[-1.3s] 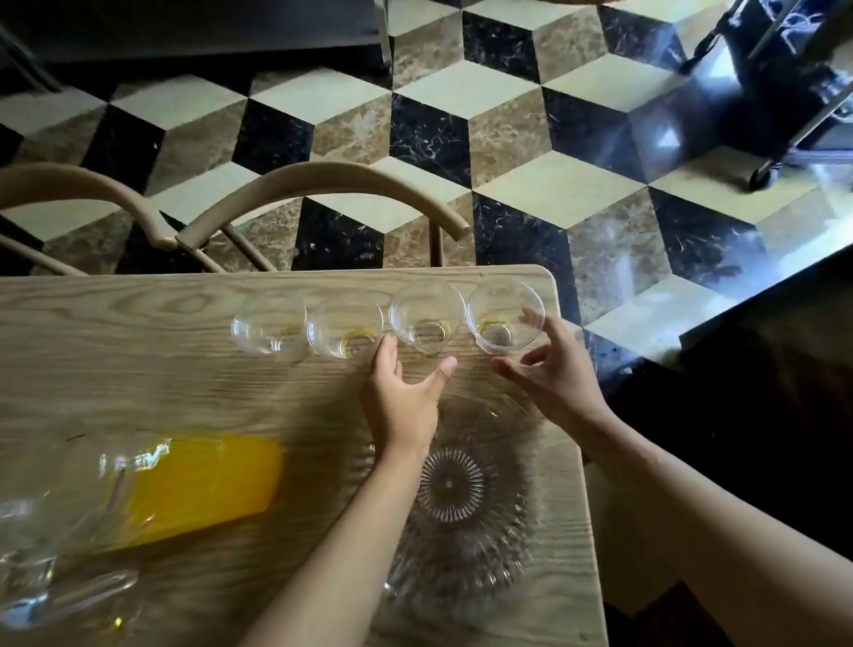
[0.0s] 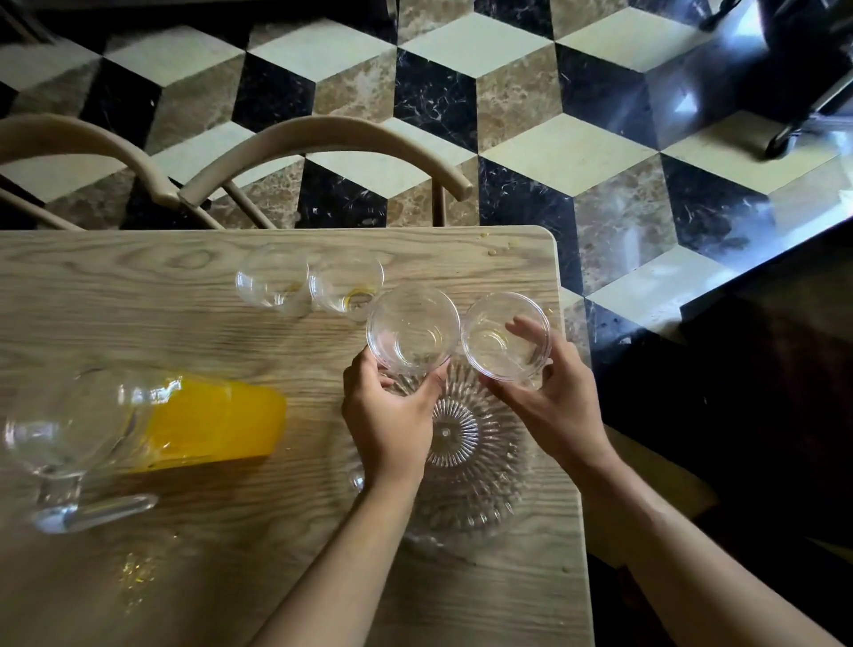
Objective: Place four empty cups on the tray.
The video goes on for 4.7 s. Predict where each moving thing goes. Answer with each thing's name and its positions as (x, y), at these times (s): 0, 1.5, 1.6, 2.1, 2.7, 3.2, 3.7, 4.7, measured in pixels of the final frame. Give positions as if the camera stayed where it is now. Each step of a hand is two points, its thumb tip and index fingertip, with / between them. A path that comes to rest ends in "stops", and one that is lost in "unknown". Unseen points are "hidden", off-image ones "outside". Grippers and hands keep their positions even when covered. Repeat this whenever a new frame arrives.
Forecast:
clear plastic cup: (505, 339) (484, 392) stops
clear plastic cup: (413, 332) (402, 396) stops
clear plastic cup: (348, 284) (348, 284) (348, 284) (348, 284) (348, 284) (348, 284) (355, 287) (525, 267)
clear plastic cup: (273, 282) (273, 282) (273, 282) (273, 282) (273, 282) (273, 282) (273, 274) (111, 219)
left hand: (446, 364)/(394, 360) (410, 461)/(335, 400) (405, 467)/(325, 398) (198, 260)/(56, 128) (202, 324)/(187, 247) (285, 332)/(278, 266) (290, 320)/(279, 267) (224, 351)/(170, 188)
right hand: (481, 383)/(512, 328) (478, 447)/(553, 341) (476, 434)/(548, 325) (349, 327)/(386, 183) (409, 326)/(415, 248) (400, 332)/(379, 268) (384, 327)/(366, 267) (525, 369)/(532, 220)

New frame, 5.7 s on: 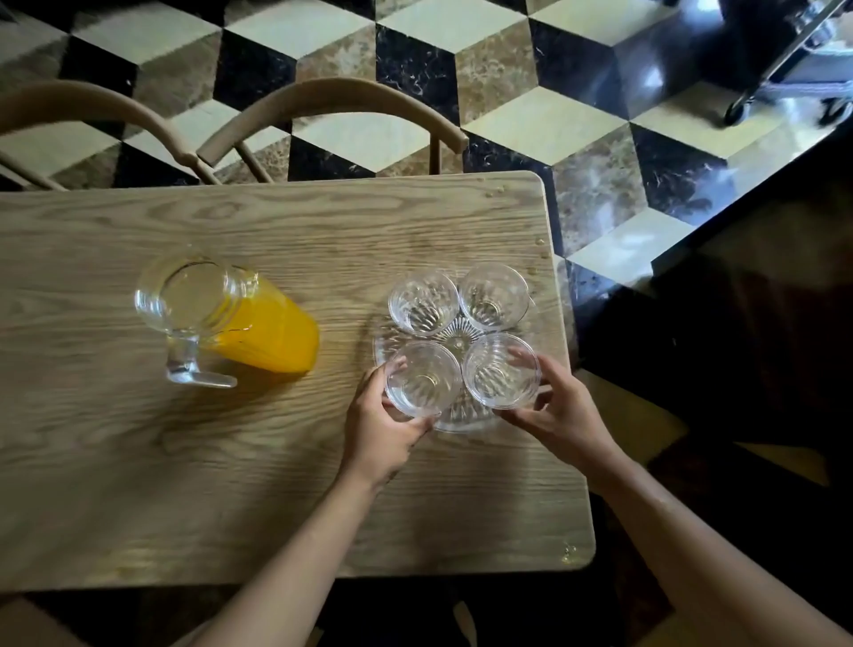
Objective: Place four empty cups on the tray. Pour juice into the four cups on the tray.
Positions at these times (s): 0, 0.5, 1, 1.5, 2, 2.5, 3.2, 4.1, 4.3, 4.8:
glass pitcher of orange juice: (229, 316) (229, 316) (229, 316) (229, 316) (229, 316) (229, 316) (235, 309) (226, 343) (252, 391) (459, 543)
left hand: (438, 415)/(405, 361) (437, 413)/(403, 359) (433, 415)/(391, 350) (416, 454)/(363, 393) (329, 527)/(262, 476) (211, 421)/(172, 359) (239, 373)/(261, 287) (250, 411)/(253, 325) (295, 457)/(274, 371) (484, 567)/(433, 496)
right hand: (496, 411)/(509, 350) (496, 409)/(510, 351) (503, 415)/(521, 348) (520, 453)/(546, 382) (421, 509)/(429, 454) (229, 390)/(247, 358) (200, 363)/(207, 361) (218, 392)/(222, 412) (268, 448)/(264, 468) (537, 615)/(498, 590)

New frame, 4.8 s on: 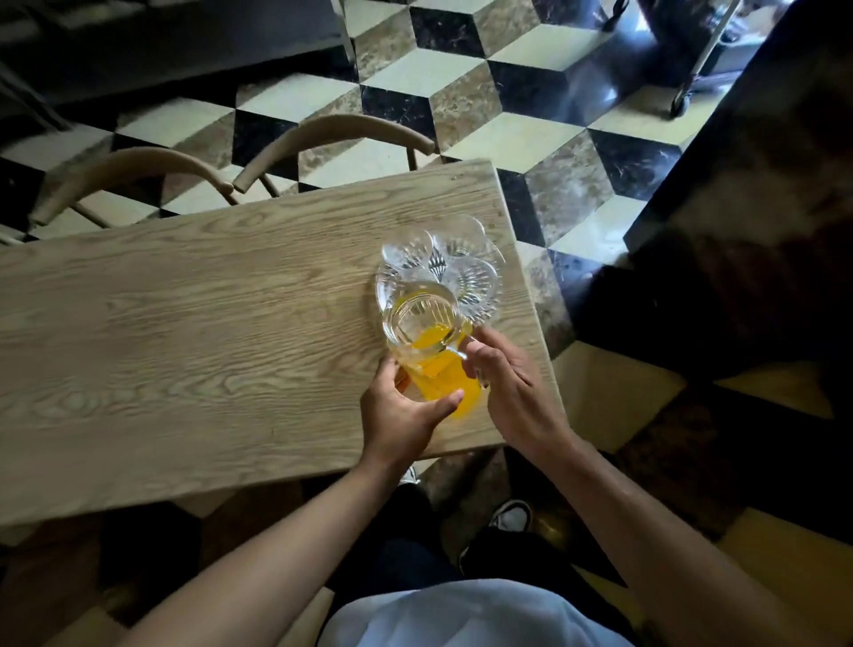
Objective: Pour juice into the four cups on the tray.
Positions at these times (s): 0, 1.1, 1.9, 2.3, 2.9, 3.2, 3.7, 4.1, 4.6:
glass pitcher of orange juice: (433, 350) (570, 279) (550, 281) (543, 283) (538, 279) (539, 278) (541, 283) (542, 279) (543, 276)
left hand: (463, 394)/(423, 358) (609, 318)/(560, 303) (588, 308)/(554, 314) (585, 307)/(550, 315) (589, 296)/(555, 314) (590, 293)/(556, 312) (590, 314)/(561, 316) (591, 288)/(560, 306) (591, 279)/(565, 301)
right hand: (471, 345)/(459, 367) (601, 252)/(612, 267) (551, 239)/(573, 261) (538, 239)/(562, 258) (524, 237)/(550, 255) (516, 237)/(544, 254) (510, 236)/(538, 256) (505, 239)/(533, 254) (503, 240)/(530, 253)

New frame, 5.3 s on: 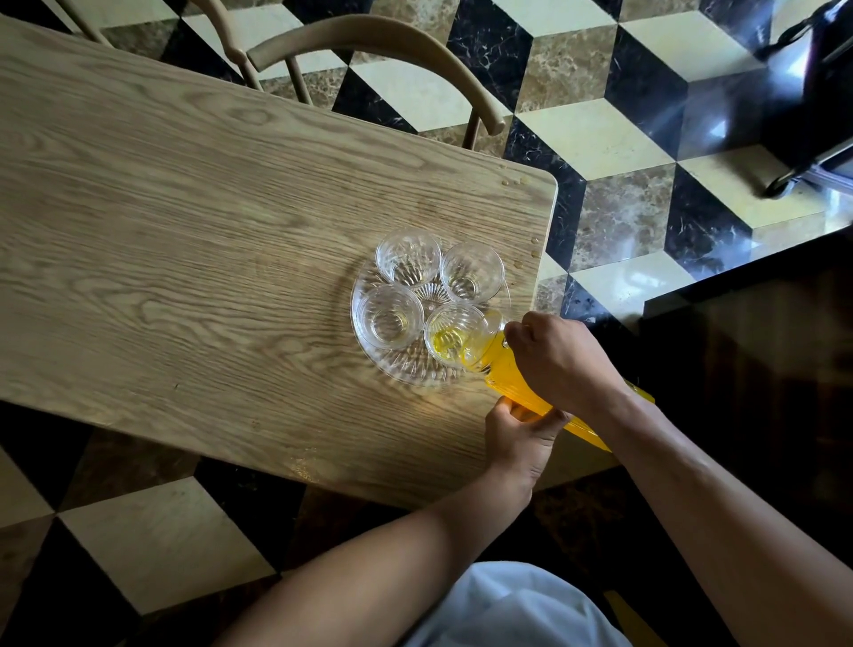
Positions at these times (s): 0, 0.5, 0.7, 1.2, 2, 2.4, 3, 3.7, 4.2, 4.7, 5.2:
glass pitcher of orange juice: (536, 382) (538, 382) (539, 381) (542, 378) (543, 375) (541, 375) (540, 374) (541, 373) (536, 372) (552, 349) (562, 316)
left hand: (583, 411)/(547, 401) (586, 411)/(550, 403) (586, 409)/(550, 404) (587, 408)/(553, 408) (584, 406)/(553, 407) (582, 404)/(548, 407) (587, 401)/(549, 403) (588, 397)/(553, 404) (580, 386)/(537, 399) (597, 369)/(538, 380) (610, 330)/(549, 351)
right hand: (513, 320)/(533, 354) (514, 318)/(533, 354) (514, 315)/(533, 351) (517, 314)/(536, 350) (515, 310)/(534, 348) (511, 310)/(532, 348) (507, 312)/(526, 347) (505, 310)/(526, 344) (514, 302)/(532, 337) (542, 277)/(560, 316) (552, 249)/(572, 279)

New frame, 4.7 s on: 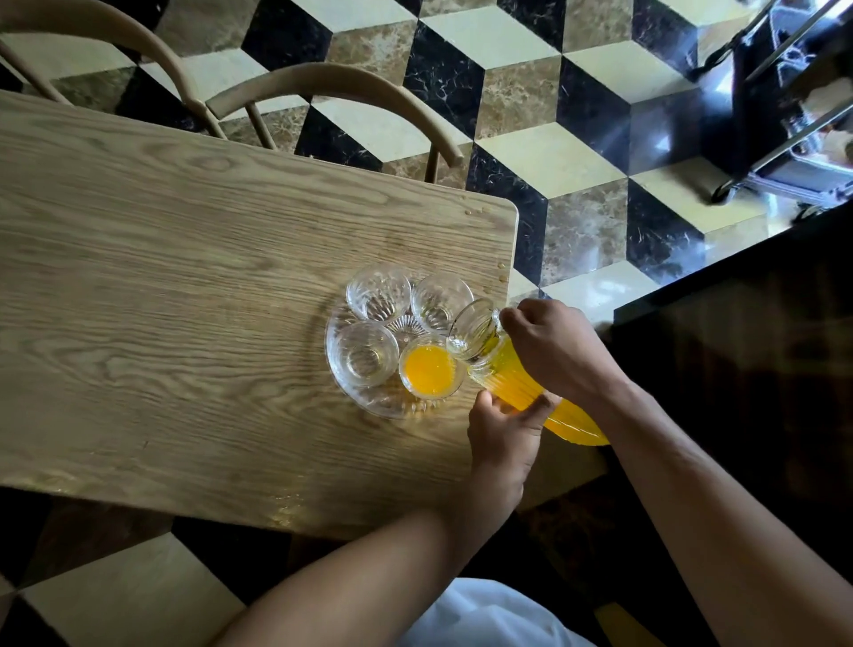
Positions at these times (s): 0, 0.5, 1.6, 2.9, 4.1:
glass pitcher of orange juice: (525, 375) (532, 341) (528, 326) (530, 324) (535, 323)
left hand: (569, 392)/(516, 404) (578, 351)/(524, 373) (569, 331)/(533, 360) (572, 333)/(533, 364) (577, 329)/(540, 366)
right hand: (508, 307)/(528, 342) (515, 278)/(537, 307) (498, 262)/(516, 290) stops

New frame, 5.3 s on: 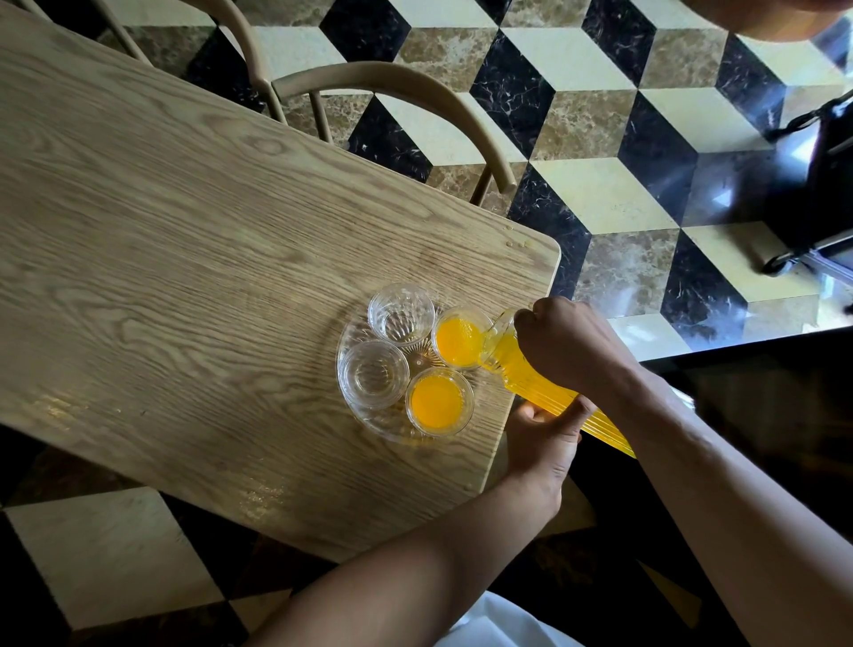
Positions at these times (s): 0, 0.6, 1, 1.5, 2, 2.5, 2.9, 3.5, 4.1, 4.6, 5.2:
glass pitcher of orange juice: (558, 380) (556, 381) (548, 375) (530, 364) (509, 346) (495, 340) (488, 338) stops
left hand: (605, 398)/(559, 420) (604, 391)/(550, 418) (598, 391)/(531, 409) (577, 381)/(522, 397) (562, 358)/(510, 380) (535, 346)/(500, 378) (530, 335)/(500, 372) (527, 331)/(501, 370) stops
right hand: (529, 308)/(543, 341) (529, 307)/(544, 342) (531, 306)/(546, 334) (508, 284)/(523, 319) (476, 264)/(496, 301) (457, 263)/(478, 298) (448, 261)/(468, 293) (442, 259)/(463, 293) (445, 260)/(467, 292) (443, 263)/(461, 295) (441, 260)/(459, 291)

